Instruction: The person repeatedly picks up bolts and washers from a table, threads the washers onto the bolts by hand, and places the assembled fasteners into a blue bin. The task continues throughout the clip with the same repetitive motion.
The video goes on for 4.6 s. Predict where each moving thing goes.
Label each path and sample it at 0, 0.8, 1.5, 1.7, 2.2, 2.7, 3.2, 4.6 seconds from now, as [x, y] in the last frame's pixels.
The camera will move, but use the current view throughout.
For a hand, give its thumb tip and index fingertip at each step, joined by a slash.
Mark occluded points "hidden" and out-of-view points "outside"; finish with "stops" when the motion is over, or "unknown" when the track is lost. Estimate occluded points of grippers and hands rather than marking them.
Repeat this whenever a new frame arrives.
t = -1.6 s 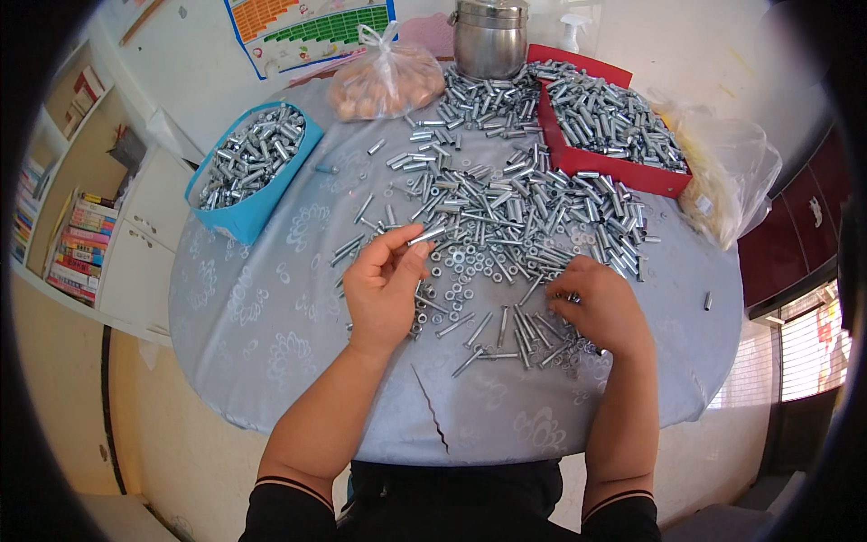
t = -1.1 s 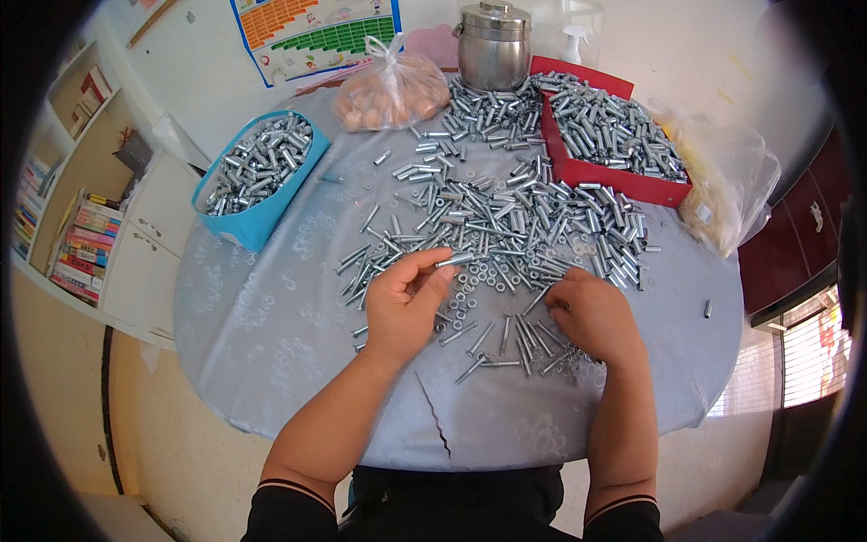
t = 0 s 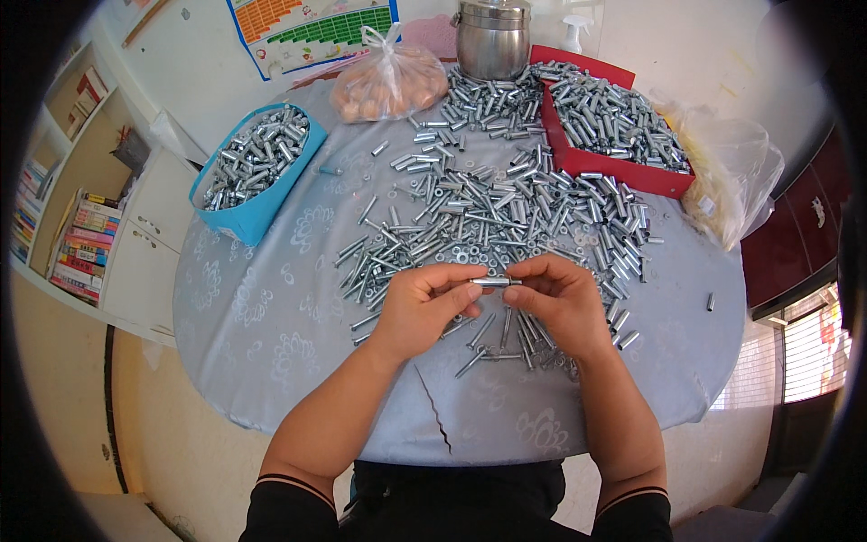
silver bolt with sleeve: [493, 282] [465, 252] [481, 268] [481, 266] [482, 267] [485, 270] [447, 241] [489, 278]
left hand: [474, 290]/[481, 273] [452, 263]/[457, 245] [464, 276]/[471, 257] unknown
right hand: [510, 293]/[513, 274] [480, 328]/[493, 321] [517, 269]/[519, 263] [513, 274]/[515, 268] [515, 274]/[516, 267] [513, 272]/[511, 263] [487, 305]/[486, 292] [522, 269]/[519, 286]

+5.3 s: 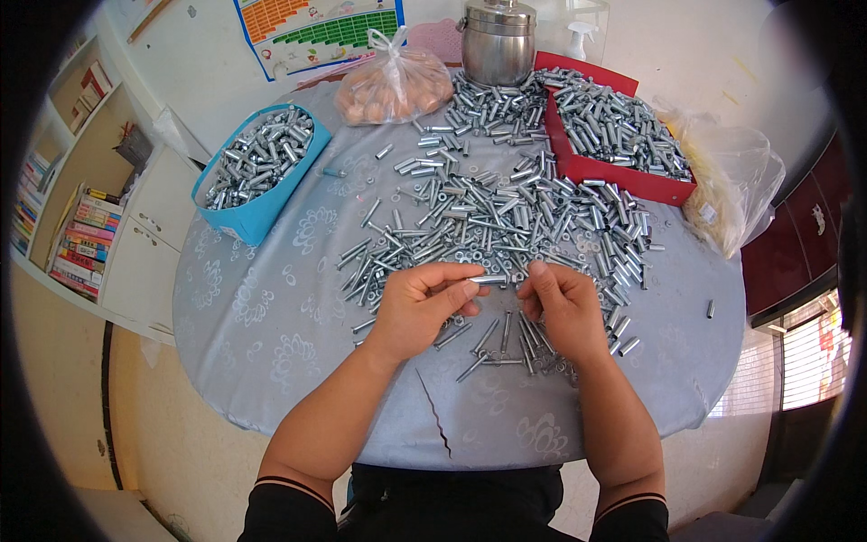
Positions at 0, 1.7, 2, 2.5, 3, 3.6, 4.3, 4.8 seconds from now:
silver bolt: [437, 309] [437, 309] [437, 309] [437, 309] [436, 307] [453, 264] [473, 269] [482, 275]
silver metal sleeve: hidden hidden hidden hidden hidden hidden [564, 247] [514, 270]
left hand: [472, 288]/[479, 271] [473, 292]/[480, 268] [419, 249]/[423, 229] [428, 253]/[432, 242] [423, 312]/[432, 301] [437, 275]/[439, 265] [455, 280]/[460, 269] [461, 285]/[467, 272]
right hand: [522, 287]/[520, 286] [518, 282]/[515, 281] [541, 283]/[530, 277] [616, 239]/[598, 239] [641, 239]/[630, 239] [641, 238]/[638, 237] [572, 255]/[568, 243] [530, 276]/[528, 261]

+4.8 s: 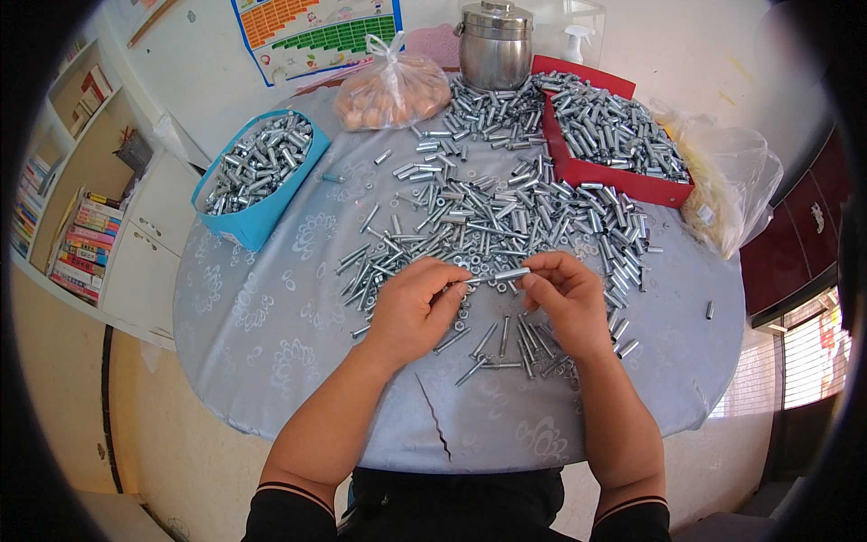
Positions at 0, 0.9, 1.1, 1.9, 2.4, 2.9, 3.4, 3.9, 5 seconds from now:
silver bolt: [480, 279] [490, 280] [488, 278] [463, 271] [479, 285] [486, 286] [491, 291] hidden [490, 290]
silver metal sleeve: [512, 274] [492, 280] [488, 278] [459, 270] [476, 285] [481, 286] [486, 290] hidden [487, 289]
left hand: [459, 289]/[465, 276] [462, 292]/[469, 274] [468, 295]/[475, 274] [446, 277]/[453, 261] [461, 293]/[469, 276] [466, 293]/[474, 276] [470, 299]/[479, 282] unknown
right hand: [528, 279]/[526, 265] [515, 291]/[513, 277] [512, 292]/[512, 281] [567, 315]/[561, 303] [560, 316]/[559, 308] [515, 296]/[519, 288] [514, 308]/[518, 290] [518, 356]/[510, 354] [515, 300]/[519, 288]

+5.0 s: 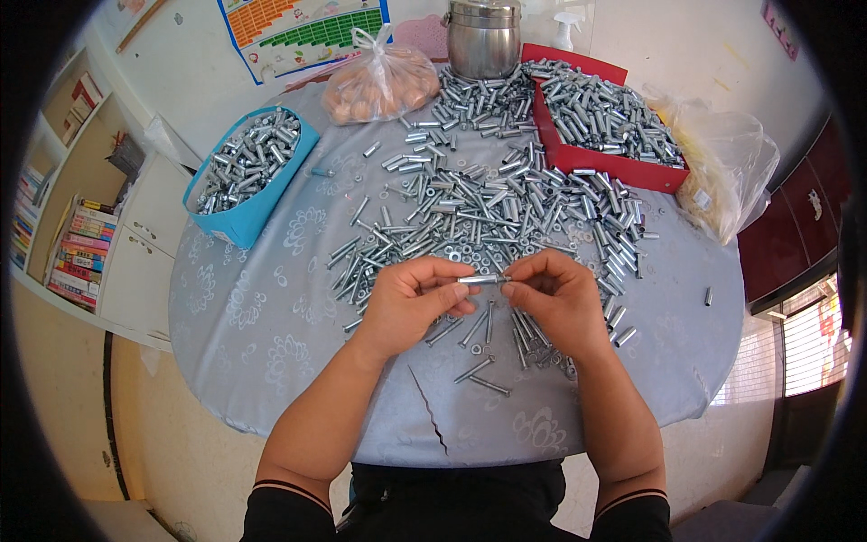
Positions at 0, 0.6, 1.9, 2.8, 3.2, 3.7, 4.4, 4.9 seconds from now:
silver bolt: [481, 279] [479, 280] [451, 258] [477, 273] stops
silver metal sleeve: [478, 279] [476, 280] [450, 258] [473, 273] stops
left hand: [461, 287]/[470, 272] [461, 289]/[469, 270] [434, 265]/[442, 251] [457, 283]/[465, 265] stops
right hand: [508, 290]/[511, 277] [568, 300]/[563, 293] [483, 354]/[491, 343] [508, 279]/[508, 271] [520, 265]/[514, 277] [509, 276]/[508, 272] stops

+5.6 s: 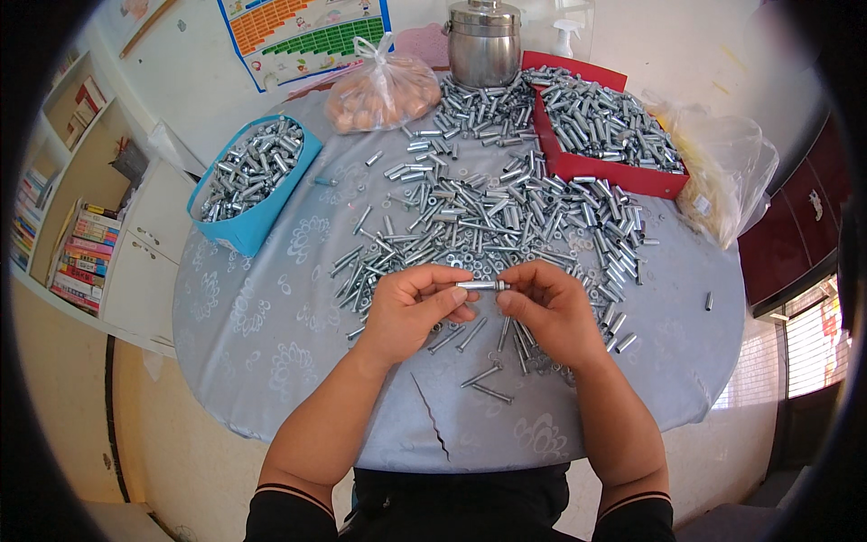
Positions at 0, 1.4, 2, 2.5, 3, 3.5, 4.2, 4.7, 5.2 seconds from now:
silver bolt: [481, 286] [491, 307] hidden hidden hidden hidden hidden hidden hidden
silver metal sleeve: [478, 286] [491, 307] hidden hidden hidden hidden hidden hidden hidden
left hand: [459, 292]/[469, 276] [435, 269]/[442, 248] [386, 244]/[389, 231] [385, 245]/[385, 233] [390, 246]/[392, 234] stops
right hand: [505, 293]/[504, 285] [512, 302]/[507, 301] [596, 237]/[579, 218] [605, 238]/[590, 236] [623, 235]/[611, 235] [661, 230]/[651, 229] [639, 223]/[631, 222] [630, 223]/[623, 225] [612, 229]/[607, 231]

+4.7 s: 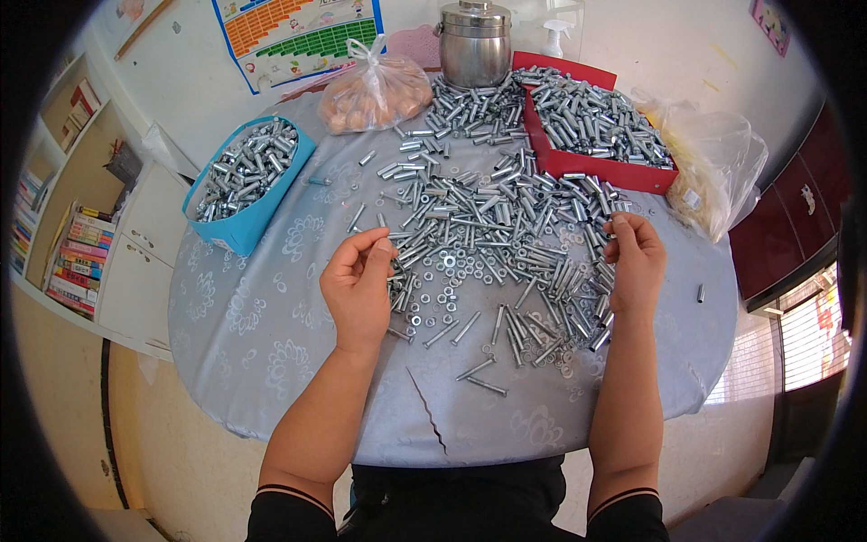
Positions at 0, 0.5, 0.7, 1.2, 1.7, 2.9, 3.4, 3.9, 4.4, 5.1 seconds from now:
silver bolt: [526, 293] [526, 293] [526, 293] [526, 293] [524, 297] [478, 280] [471, 279] [463, 271] [471, 271] [469, 269]
silver metal sleeve: hidden hidden hidden hidden hidden hidden hidden hidden [526, 262] [504, 266]
right hand: [620, 218]/[614, 219] [603, 223]/[598, 225] [597, 225]/[593, 227] [558, 258]/[558, 252] [541, 297]/[529, 290] [505, 287]/[497, 276] [519, 289]/[517, 272] [583, 286]/[578, 259] [537, 275]/[529, 252] [516, 268]/[515, 256]

